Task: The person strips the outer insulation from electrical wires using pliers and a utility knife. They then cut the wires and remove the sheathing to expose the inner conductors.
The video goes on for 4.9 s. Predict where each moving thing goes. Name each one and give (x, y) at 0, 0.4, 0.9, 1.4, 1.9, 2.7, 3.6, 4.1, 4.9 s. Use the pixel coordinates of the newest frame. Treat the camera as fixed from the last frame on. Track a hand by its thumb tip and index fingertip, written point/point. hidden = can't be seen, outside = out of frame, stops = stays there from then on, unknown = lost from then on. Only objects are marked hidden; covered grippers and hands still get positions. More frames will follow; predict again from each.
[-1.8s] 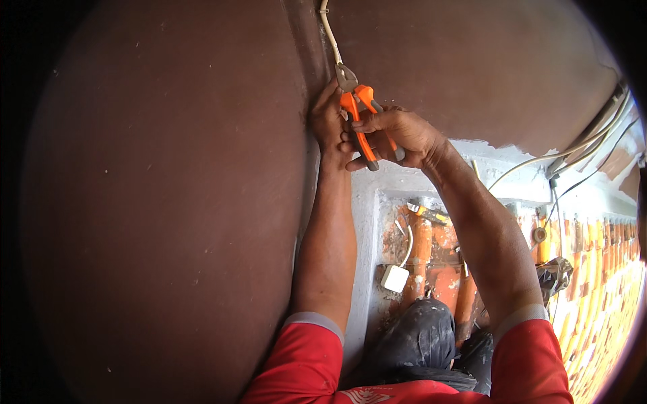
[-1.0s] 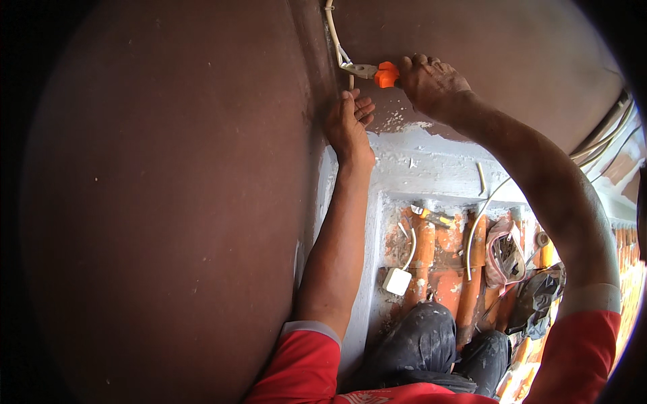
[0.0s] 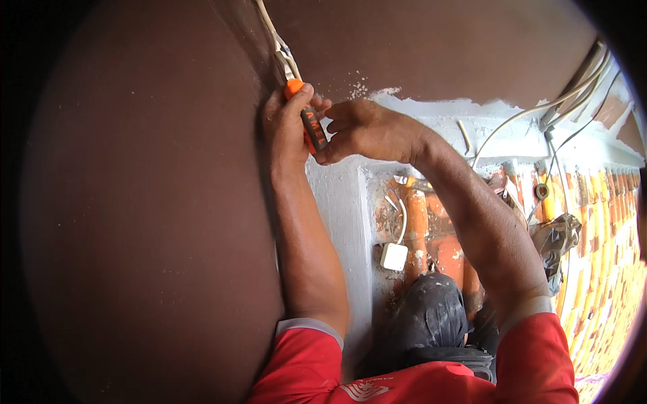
orange and grey handled pliers: (299, 98) (291, 104) (277, 99) (262, 97) (256, 98) (287, 105) (304, 97) stops
red-handled snips: hidden hidden hidden (517, 242) (517, 242) (543, 226) (440, 301) (391, 116) (317, 55)
strip of white cable sheath: (277, 47) hidden hidden hidden (250, 37) (274, 53) (280, 49) (274, 52) (267, 53)
left hand: (310, 83)/(311, 84) (301, 87)/(295, 86) (285, 81)/(283, 83) (268, 70)/(269, 73) (263, 85)/(264, 84) (295, 98)/(289, 93) (313, 92)/(307, 90) (319, 92)/(313, 90) (320, 90)/(313, 85)
right hand: (332, 148)/(334, 126) (436, 213)/(442, 209) (489, 232)/(487, 230) (465, 333)/(468, 328) (462, 304)/(461, 301) (540, 238)/(535, 241) (443, 315)/(431, 297) (391, 131)/(378, 127) (305, 65)/(324, 74)

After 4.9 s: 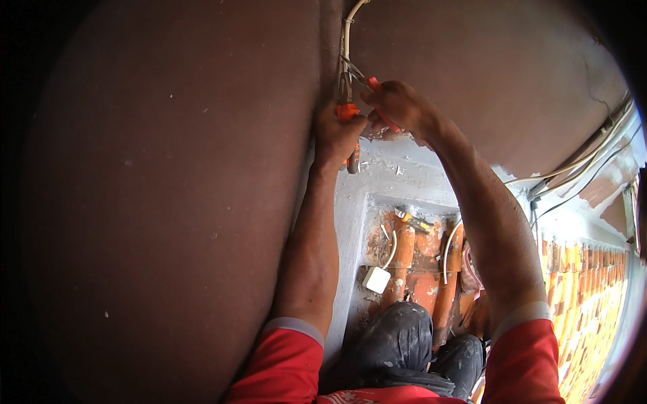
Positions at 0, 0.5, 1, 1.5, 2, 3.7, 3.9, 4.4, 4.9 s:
orange and grey handled pliers: (347, 115) (348, 118) (344, 146) (339, 124) (343, 116) (336, 127) (335, 127) (335, 126) (345, 118)
red-handled snips: (370, 87) (373, 86) (380, 119) (374, 107) (384, 103) (363, 127) (376, 126) (371, 117) (368, 117)
strip of white cable sheath: (343, 71) (343, 71) (342, 78) (342, 78) (347, 87) (342, 100) (342, 97) (336, 87) (346, 84)
left hand: (360, 117)/(355, 111) (362, 121)/(355, 116) (353, 146)/(347, 139) (355, 124)/(346, 116) (350, 101)/(334, 90) (345, 117)/(335, 123) (344, 116)/(334, 119) (344, 114)/(333, 115) (352, 118)/(341, 104)
right hand: (361, 92)/(368, 105) (374, 105)/(378, 111) (372, 121)/(372, 132) (373, 121)/(382, 116) (393, 112)/(401, 101) (371, 142)/(380, 135) (367, 133)/(371, 144) (367, 119)/(368, 135) (378, 128)/(386, 126)

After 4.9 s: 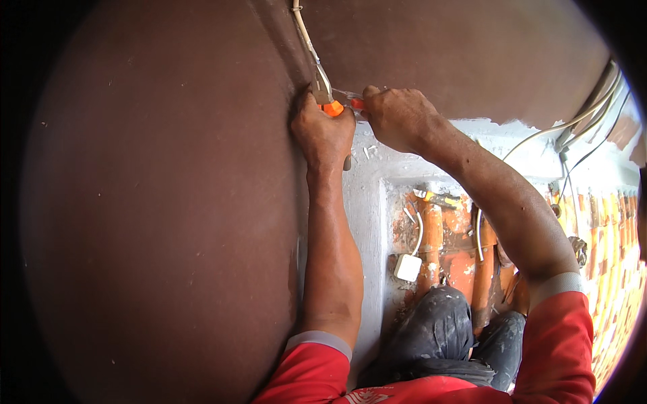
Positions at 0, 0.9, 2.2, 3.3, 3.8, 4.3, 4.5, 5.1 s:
orange and grey handled pliers: (332, 110) (320, 111) (315, 111) (372, 186) (430, 210) (477, 244) stops
red-handled snips: (354, 102) (345, 94) (350, 108) (429, 169) (438, 183) stops
strip of white cable sheath: (322, 75) (317, 77) (321, 90) (345, 194) stops
left hand: (339, 107)/(323, 96) (336, 105)/(314, 74) (332, 102)/(317, 96) (388, 168)/(375, 172) (428, 188)/(428, 185) (392, 275)/(393, 244) (390, 282)/(387, 257) (393, 275)/(388, 253)
right hand: (368, 111)/(378, 106) (356, 123)/(357, 117) (351, 123)/(350, 126) (431, 182)/(440, 155) (422, 252)/(430, 222) (479, 262)/(490, 249) (484, 264)/(488, 250) (481, 258)/(485, 252)

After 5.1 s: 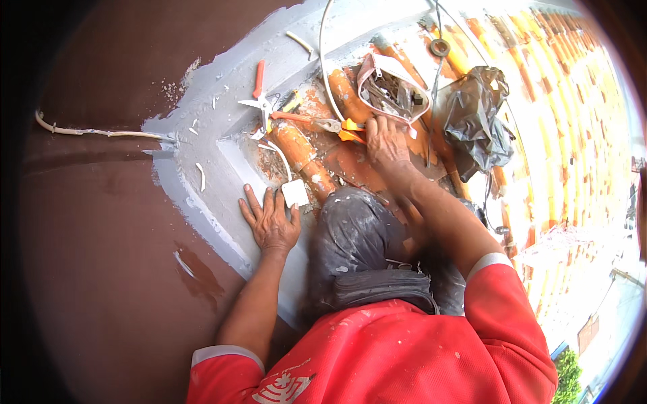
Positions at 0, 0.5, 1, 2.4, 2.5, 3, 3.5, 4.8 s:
white socket with short cable: (295, 193) (295, 193) (295, 193) (295, 193) (295, 193) (295, 193) (298, 194) (239, 168)
left hand: (293, 206)/(278, 190) (289, 202)/(273, 189) (287, 205)/(274, 193) (283, 207)/(273, 189) (284, 210)/(274, 192) (287, 210)/(277, 193) (276, 149)/(276, 158) (229, 146)/(228, 144)
right hand: (372, 136)/(373, 128) (362, 154)/(371, 131) (426, 347)/(428, 347) (455, 179)/(459, 181) (455, 189)/(460, 192) (454, 253)/(456, 257) (539, 264)/(535, 274) (256, 168)/(266, 160)

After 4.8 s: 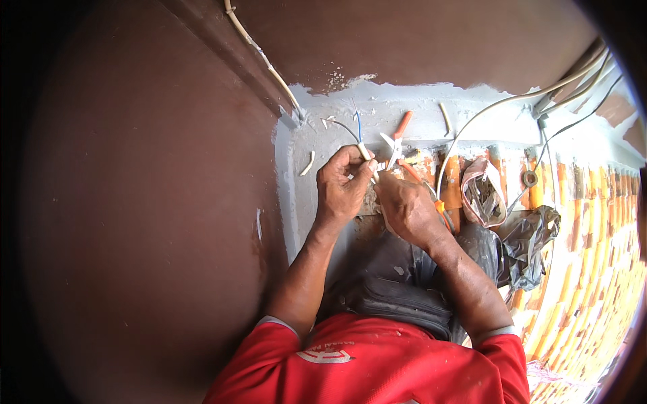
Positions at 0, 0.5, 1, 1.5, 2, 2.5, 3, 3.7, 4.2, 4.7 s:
red-handled snips: (397, 147) (397, 147) (397, 147) (397, 147) (416, 140) (382, 93) (315, 61) (298, 54) (300, 55) (307, 29)
white socket with short cable: (378, 185) (362, 210) (356, 207) stops
left hand: (374, 162)/(372, 159) (318, 121)/(315, 119) (279, 68)/(277, 70) (275, 67)/(278, 66) (278, 67)/(278, 67) (347, 99)/(354, 95) (290, 71)/(286, 71) (283, 70)/(288, 76) (285, 69)/(289, 77) (274, 60)/(279, 64)
right hand: (378, 191)/(386, 191) (359, 190)/(365, 192) (335, 80)/(341, 85) (409, 174)/(417, 154) (418, 153)/(425, 148) (370, 122)/(366, 112) (315, 76)/(335, 68) (309, 59)/(320, 48) (291, 67)/(314, 72) (295, 47)/(314, 53)

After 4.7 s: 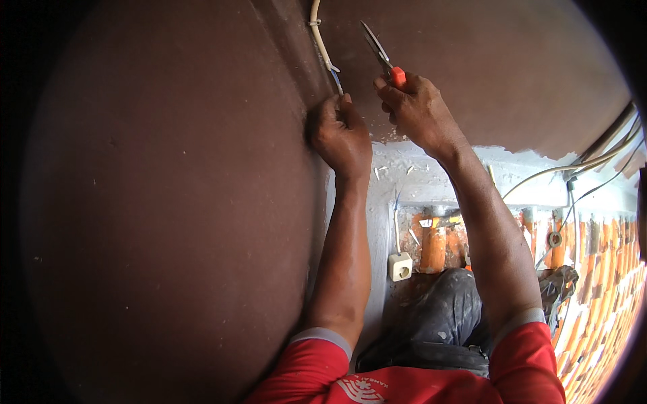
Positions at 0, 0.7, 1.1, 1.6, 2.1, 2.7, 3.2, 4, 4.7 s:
red-handled snips: (393, 71) (406, 112) (410, 121) (378, 121) (373, 128) (382, 131) (397, 143) (415, 162) (451, 189)
left hand: (344, 97)/(348, 103) (340, 90)/(341, 93) (337, 94)/(338, 95) (352, 117)/(344, 111) (349, 119)/(349, 116) (346, 95)/(343, 96) (339, 98)/(341, 103) (350, 110)/(342, 103) (341, 92)/(342, 92)
right hand: (376, 89)/(390, 99) (398, 124)/(415, 132) (401, 133)/(416, 143) (384, 126)/(399, 123) (363, 141)/(375, 144) (366, 137)/(368, 153) (383, 149)/(385, 163) (403, 165)/(404, 173) (439, 193)/(442, 198)

